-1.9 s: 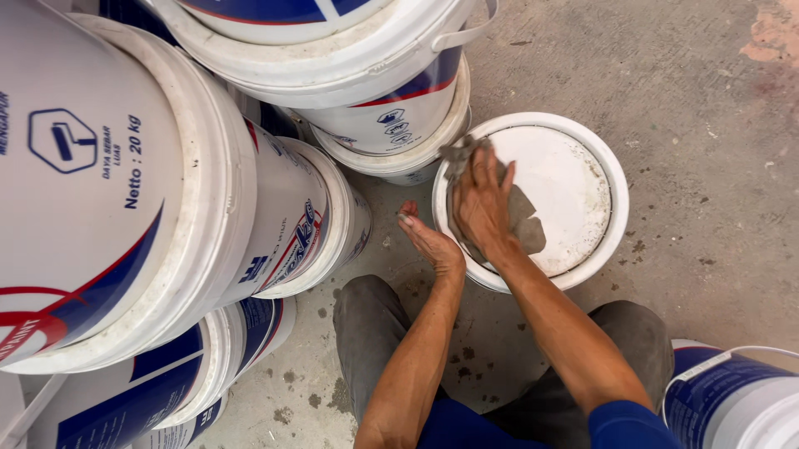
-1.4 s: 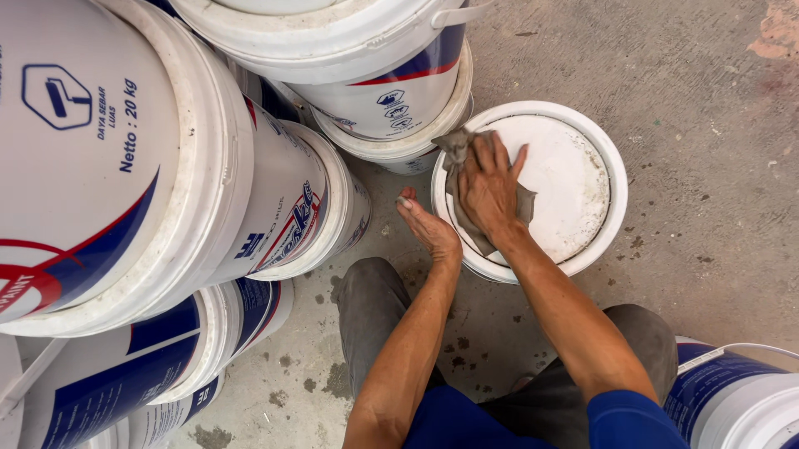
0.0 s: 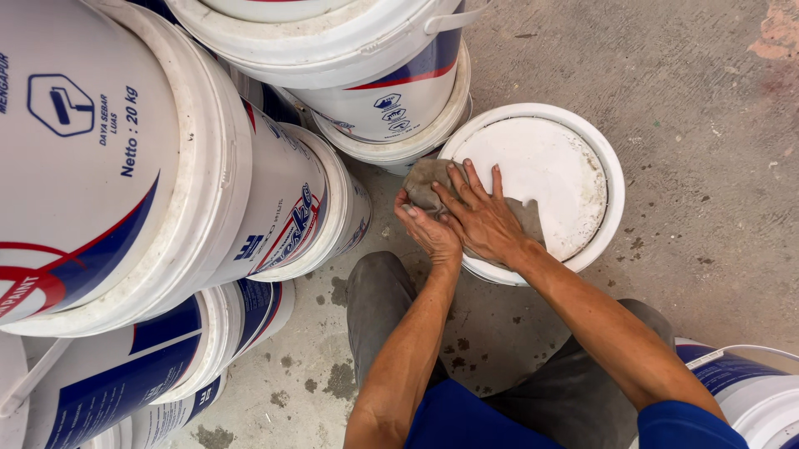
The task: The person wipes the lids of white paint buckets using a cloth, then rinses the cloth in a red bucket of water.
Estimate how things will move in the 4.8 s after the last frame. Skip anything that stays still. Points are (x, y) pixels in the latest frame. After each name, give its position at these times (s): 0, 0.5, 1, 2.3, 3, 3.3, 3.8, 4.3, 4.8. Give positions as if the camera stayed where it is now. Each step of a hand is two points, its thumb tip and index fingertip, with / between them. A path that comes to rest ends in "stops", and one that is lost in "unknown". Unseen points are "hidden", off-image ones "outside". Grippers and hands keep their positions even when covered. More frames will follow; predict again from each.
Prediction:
gray-brown cleaning cloth: (464, 203) (470, 207) (475, 193) (456, 192) (461, 212) (515, 257) (492, 258) (475, 250) (557, 247)
left hand: (404, 210)/(405, 189) (402, 205)/(386, 196) (406, 204)/(385, 200) (400, 208)/(397, 190) (403, 207)/(404, 190) (404, 201)/(386, 195) (401, 201)/(385, 189) (400, 204)/(401, 189) (405, 200)/(409, 189)
right hand: (442, 215)/(434, 183) (449, 213)/(447, 180) (459, 170)/(468, 160) (450, 191)/(456, 177) (458, 220)/(457, 211) (534, 268)/(530, 263) (501, 266)/(499, 262) (483, 247)/(471, 244) (545, 266)/(544, 260)

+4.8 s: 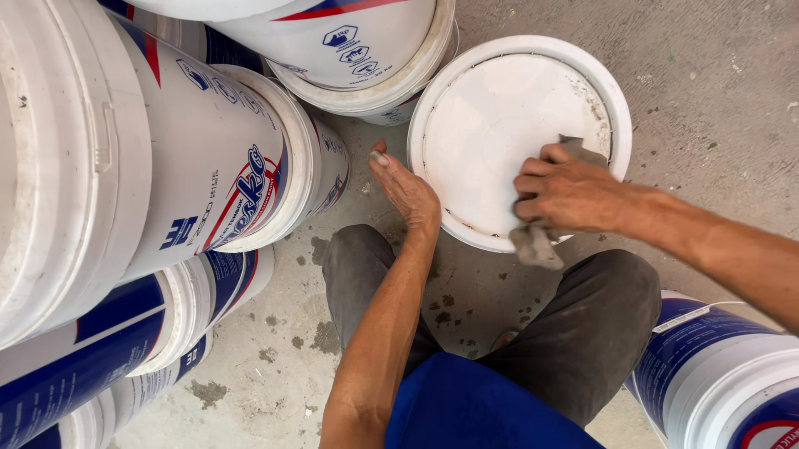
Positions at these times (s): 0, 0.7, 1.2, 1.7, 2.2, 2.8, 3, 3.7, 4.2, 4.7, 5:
gray-brown cleaning cloth: (552, 206) (531, 198) (554, 202) (594, 166) (595, 142) (585, 139) (555, 190) (558, 207) (577, 170) (490, 227) (589, 134)
left hand: (379, 156)/(385, 142) (388, 144)/(385, 137) (394, 146)/(389, 137) (393, 142)/(386, 135) stops
right hand: (537, 227)/(537, 221) (493, 236)/(495, 231) (528, 246)/(522, 237) (607, 172)/(601, 154) (595, 184)/(609, 173) (596, 166)/(603, 158) (552, 225)/(562, 212) (542, 239)/(540, 232) (577, 175)/(598, 174) (496, 247)/(503, 234) (599, 141)/(598, 133)

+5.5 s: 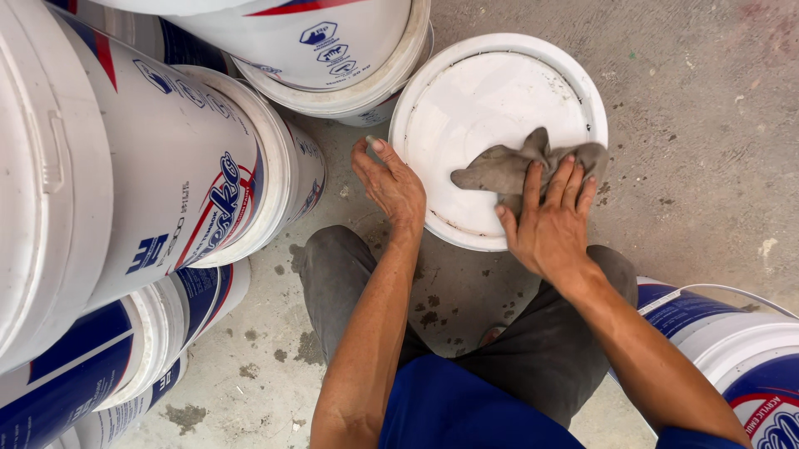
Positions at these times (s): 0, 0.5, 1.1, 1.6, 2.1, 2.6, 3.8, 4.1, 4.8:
gray-brown cleaning cloth: (531, 170) (452, 123) (503, 83) (529, 75) (484, 75) (527, 95) (500, 174) (438, 111) (402, 150)
left hand: (375, 141)/(367, 139) (365, 148)/(361, 139) (372, 148)/(366, 142) (368, 141)/(365, 138) (372, 143)/(365, 139) (372, 144)/(367, 139) (359, 150)/(359, 140) (349, 161)/(356, 143) (319, 212)/(353, 184)
right hand: (500, 210)/(538, 166) (410, 158)/(417, 117) (478, 79)/(497, 52) (509, 98)/(540, 73) (477, 98)/(476, 68) (501, 112)/(531, 87) (491, 208)/(488, 171) (418, 144)/(423, 99) (394, 176)/(383, 150)

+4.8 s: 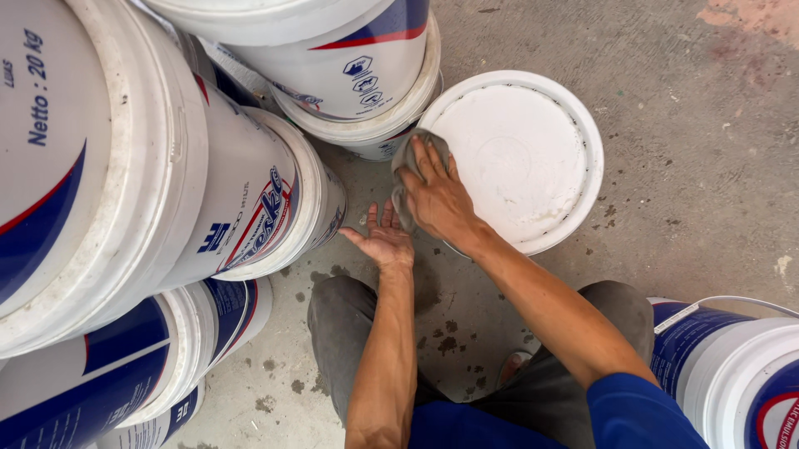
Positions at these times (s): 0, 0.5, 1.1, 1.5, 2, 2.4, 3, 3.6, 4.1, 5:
gray-brown cleaning cloth: (417, 172) (471, 245) (555, 119) (567, 126) (525, 99) (561, 176) hidden hidden hidden hidden
left hand: (341, 231)/(372, 207) (357, 208)/(381, 196) (405, 168)/(392, 174) (403, 168)/(391, 175) (400, 172)/(388, 177) (401, 174)/(386, 187) unknown
right hand: (410, 194)/(400, 172) (494, 263)/(469, 248) (544, 138)/(553, 107) (558, 153)/(571, 127) (496, 115)/(496, 88) (545, 213)/(567, 190) unknown

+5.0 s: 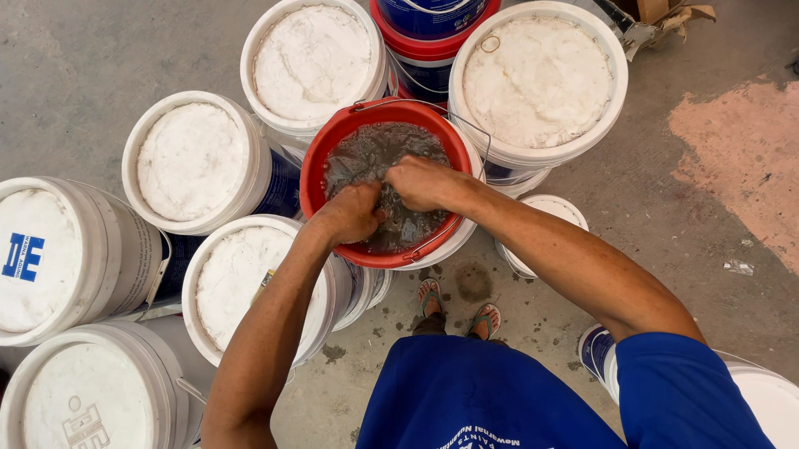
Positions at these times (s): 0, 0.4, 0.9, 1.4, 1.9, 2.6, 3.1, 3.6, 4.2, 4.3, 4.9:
gray-brown cleaning cloth: (388, 200) (372, 160) (388, 184) (393, 183) (385, 200) (391, 198) (392, 191) (391, 185) (403, 196) (400, 197) (389, 192)
left hand: (386, 213)/(381, 200) (339, 142)/(383, 145) (393, 192)/(386, 181) (376, 138)/(383, 171) (379, 186)/(373, 191) (361, 146)/(390, 186) (369, 149)/(395, 190) (370, 157)/(385, 175) (380, 148)/(390, 166) (371, 146)/(388, 168) (375, 161)/(383, 172)
right hand: (410, 201)/(402, 193) (357, 145)/(372, 149) (395, 173)/(384, 153) (382, 139)/(385, 162) (390, 182)/(396, 191) (387, 192)/(385, 182) (378, 150)/(387, 178) (379, 156)/(379, 157) (387, 135)/(384, 169) (380, 139)/(382, 146) (370, 149)/(369, 158)

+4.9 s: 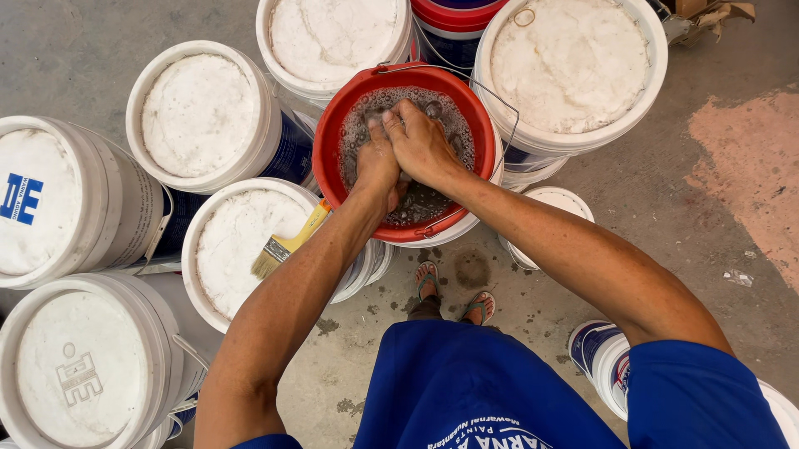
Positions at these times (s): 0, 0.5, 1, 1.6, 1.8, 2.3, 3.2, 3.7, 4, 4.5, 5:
gray-brown cleaning cloth: (402, 162) (406, 156) (393, 131) (398, 157) (402, 134) (396, 149) (681, 242) (603, 277) (566, 283) (560, 276) (558, 252)
left hand: (391, 128)/(397, 141) (395, 103)/(404, 134) (412, 168)/(399, 150) (403, 186)/(411, 164) (396, 162)/(383, 157) (384, 133)/(381, 133) (683, 251)/(641, 210) (596, 278)/(601, 271) (556, 287)/(559, 279) (549, 271)/(547, 267) (518, 219)/(506, 212)
right hand: (388, 113)/(385, 123) (404, 102)/(391, 131) (392, 107)/(403, 105) (397, 135)/(395, 134) (401, 132)/(404, 140) (393, 182)/(403, 185) (696, 213)/(705, 194) (600, 280)/(613, 271) (571, 294)/(576, 290) (565, 275)/(570, 267) (558, 258)/(573, 252)

